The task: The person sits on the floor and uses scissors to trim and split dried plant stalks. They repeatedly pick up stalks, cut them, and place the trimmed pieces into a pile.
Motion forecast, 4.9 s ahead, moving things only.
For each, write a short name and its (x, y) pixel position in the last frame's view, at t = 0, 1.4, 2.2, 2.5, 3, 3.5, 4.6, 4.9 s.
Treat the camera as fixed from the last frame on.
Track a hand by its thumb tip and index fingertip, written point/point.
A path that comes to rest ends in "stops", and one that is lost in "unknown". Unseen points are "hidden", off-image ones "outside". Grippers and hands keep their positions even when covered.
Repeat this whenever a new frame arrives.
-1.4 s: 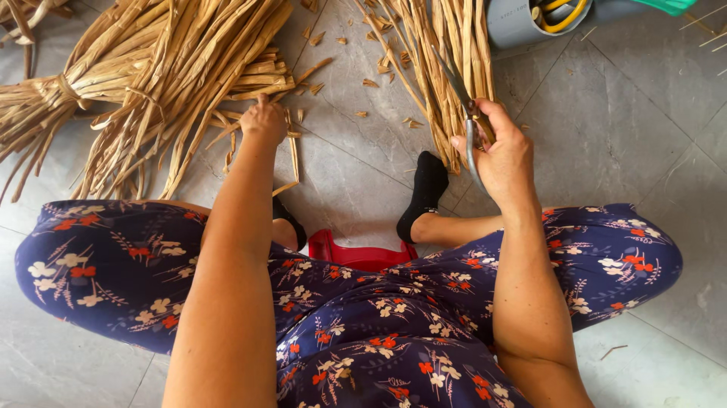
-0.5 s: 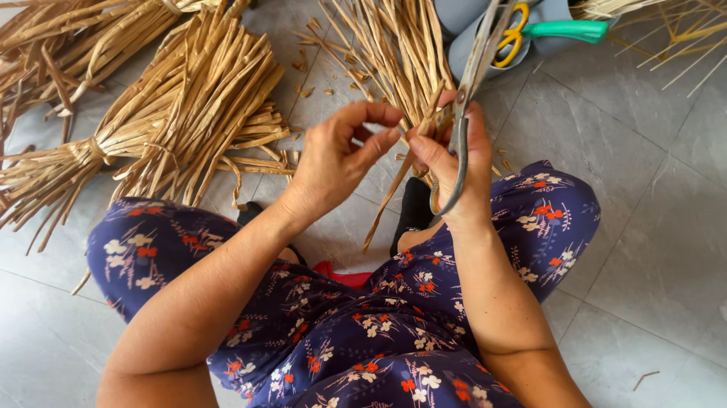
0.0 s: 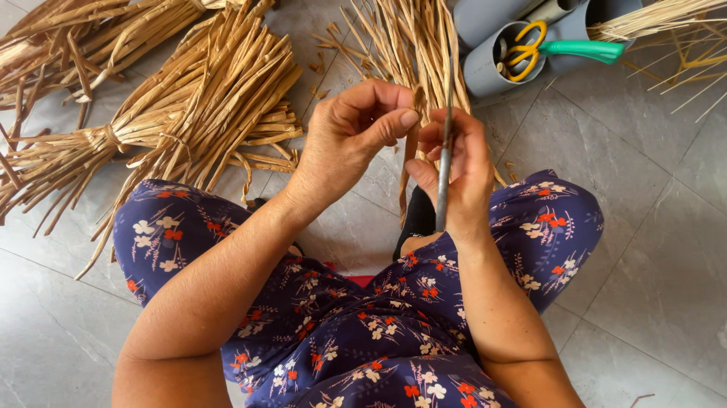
large metal scissors: (446, 138) (427, 129) (473, 147) (454, 149) (421, 137) (404, 131) (506, 99) (466, 119)
dried plant stalk: (410, 147) (372, 138) hidden hidden hidden hidden hidden hidden
dried plant stalk: hidden hidden hidden hidden hidden hidden (401, 170) (421, 155)
left hand: (408, 117)/(411, 105) (421, 218)/(430, 206) (255, 111)/(245, 104) (245, 104)/(231, 92) (224, 82)/(224, 89) (245, 97)/(240, 111) (383, 181)/(381, 174) (414, 151)/(407, 134)
right hand: (405, 162)/(439, 119) (405, 160)/(407, 137) (458, 168)/(476, 139) (440, 170)/(455, 141) (412, 163)/(424, 129) (394, 163)/(406, 125) (448, 124)/(477, 93) (409, 146)/(443, 113)

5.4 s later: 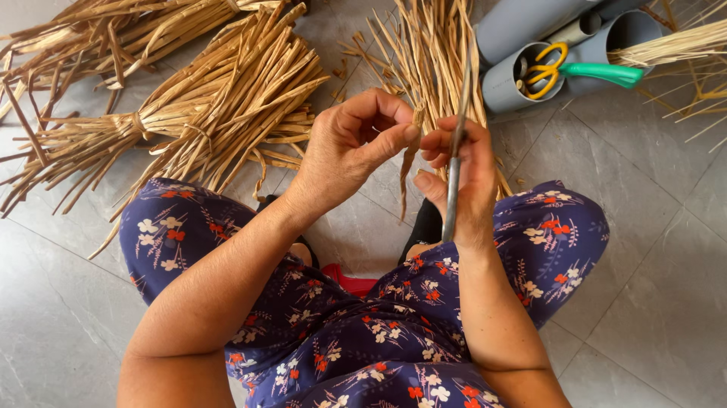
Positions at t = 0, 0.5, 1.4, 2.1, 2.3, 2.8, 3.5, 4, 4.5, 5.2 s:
large metal scissors: (457, 145) (415, 146) (468, 92) (510, 148) (519, 146) (488, 134) (471, 134) (463, 135) (456, 134) (442, 143)
dried plant stalk: (409, 156) (398, 169) (376, 111) hidden hidden hidden hidden hidden hidden hidden
left hand: (411, 130)/(409, 125) (395, 130)/(391, 130) (479, 182)/(480, 166) (182, 235)/(197, 229) (242, 253)/(255, 250) (243, 250)/(256, 247) (242, 245)/(255, 242) (239, 240)/(252, 237) (247, 238)/(260, 237) (202, 138)/(201, 137)
right hand: (411, 176)/(445, 126) (382, 187)/(414, 134) (432, 128)/(442, 100) (498, 167)/(517, 147) (500, 170)/(521, 149) (470, 157)/(487, 132) (456, 158)/(471, 132) (449, 159)/(464, 131) (442, 160)/(456, 130) (430, 167)/(442, 135)

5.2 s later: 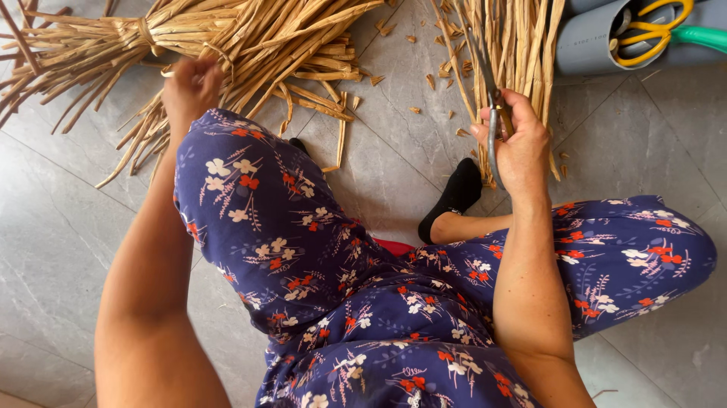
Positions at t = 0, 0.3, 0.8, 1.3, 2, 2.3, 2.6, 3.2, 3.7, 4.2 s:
large metal scissors: (494, 100) (474, 116) (454, 103) (440, 76) (531, 73) (465, 87) (513, 86) (508, 105) (497, 114) (472, 110)
dried plant stalk: hidden hidden hidden outside (497, 78) (460, 80) (465, 85) (461, 135) (456, 148) (433, 151)
left hand: (216, 58)/(214, 56) (241, 23)/(237, 19) (225, 66)/(229, 61) outside (417, 101)/(430, 81) (496, 57)/outside (486, 41)/(476, 16) (487, 88)/(482, 68) (481, 106)/(469, 96) (453, 110)/(440, 102)
right hand: (473, 127)/(496, 91) (457, 141)/(477, 103) (439, 132)/(457, 92) (417, 104)/(437, 58) (478, 90)/(496, 61) (428, 108)/(454, 77) (464, 106)/(502, 65) (448, 143)/(520, 78) (443, 149)/(506, 96) (428, 149)/(476, 95)

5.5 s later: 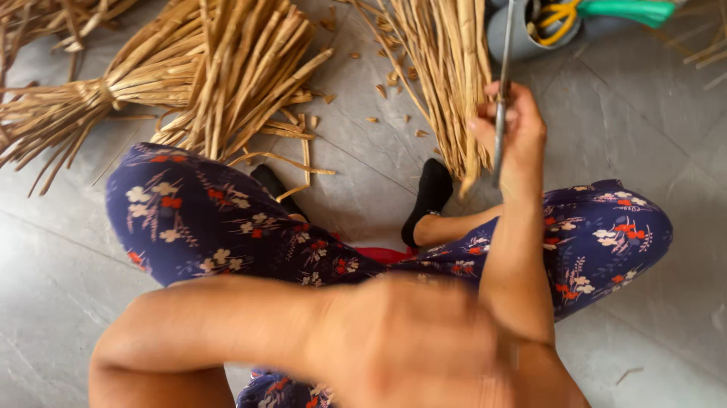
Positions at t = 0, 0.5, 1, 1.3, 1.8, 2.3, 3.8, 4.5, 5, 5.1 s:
large metal scissors: (502, 97) (528, 95) (545, 83) (491, 92) (467, 88) (440, 78) (429, 117) (404, 123) (439, 89) (459, 86)
dried plant stalk: hidden hidden hidden hidden outside (440, 42) (401, 159) (378, 162) (392, 112) (421, 110)
right hand: (472, 123)/(491, 92) (502, 112)/(528, 89) (502, 100)/(531, 77) (456, 109)/(475, 83) (436, 108)/(454, 74) (406, 111)/(420, 74) (385, 151)/(429, 98) (371, 158)/(395, 112) (422, 127)/(415, 103) (428, 126)/(430, 99)

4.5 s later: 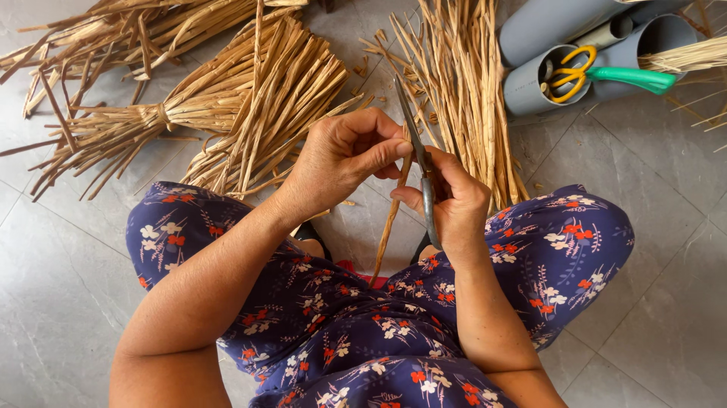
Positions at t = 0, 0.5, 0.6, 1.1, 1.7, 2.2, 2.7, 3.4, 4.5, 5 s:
large metal scissors: (424, 162) (457, 135) (476, 134) (509, 154) (467, 123) (439, 149) (424, 149) (578, 96) (456, 123) (457, 126)
dried plant stalk: (398, 195) (414, 152) (440, 152) (495, 153) hidden hidden hidden hidden hidden hidden
dried plant stalk: hidden hidden hidden hidden hidden hidden (252, 91) (432, 166) (411, 167) (417, 180)
left hand: (403, 145)/(406, 144) (456, 247)/(455, 237) (459, 257)/(462, 244) (353, 174)/(360, 146) (241, 202)/(279, 209) (280, 95)/(270, 89) (266, 82)/(259, 79) (433, 138)/(437, 113) (425, 95)/(433, 82) (426, 91)/(428, 87)
right hand: (391, 191)/(416, 152) (440, 167)/(435, 145) (445, 166)/(449, 143) (498, 160)/(518, 143) (441, 147)/(460, 118) (419, 169)/(428, 141) (405, 171)/(418, 137) (492, 120)/(540, 79) (409, 157)/(464, 99) (406, 166)/(463, 104)

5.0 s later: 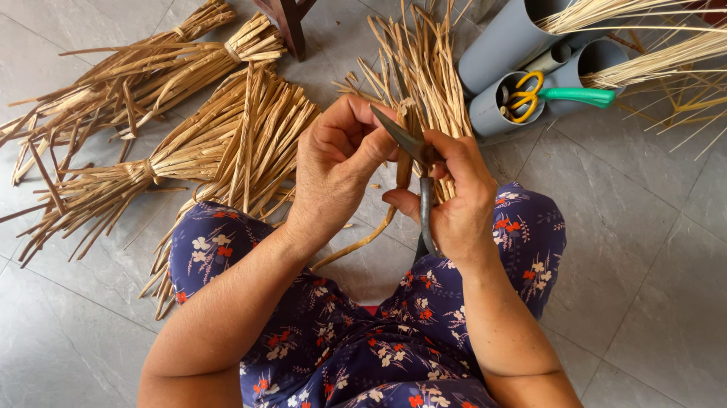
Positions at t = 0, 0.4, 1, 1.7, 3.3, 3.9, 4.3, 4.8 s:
large metal scissors: (424, 155) (419, 155) (403, 156) (406, 177) (481, 160) (438, 174) (447, 153) (416, 142)
dried plant stalk: (392, 210) (392, 214) (378, 215) (360, 230) (442, 136) hidden hidden hidden
dried plant stalk: hidden hidden hidden hidden hidden (251, 136) (302, 121) (402, 101)
left hand: (389, 128)/(391, 125) (391, 131)/(389, 130) (367, 132)/(367, 133) (469, 285)/(484, 279) unknown
right hand: (382, 196)/(426, 136) (382, 198)/(420, 138) (375, 196)/(398, 144) (411, 169)/(393, 171) (456, 180)/(471, 156) (419, 198)/(427, 165) (421, 176)/(431, 142) (381, 172)/(398, 147)

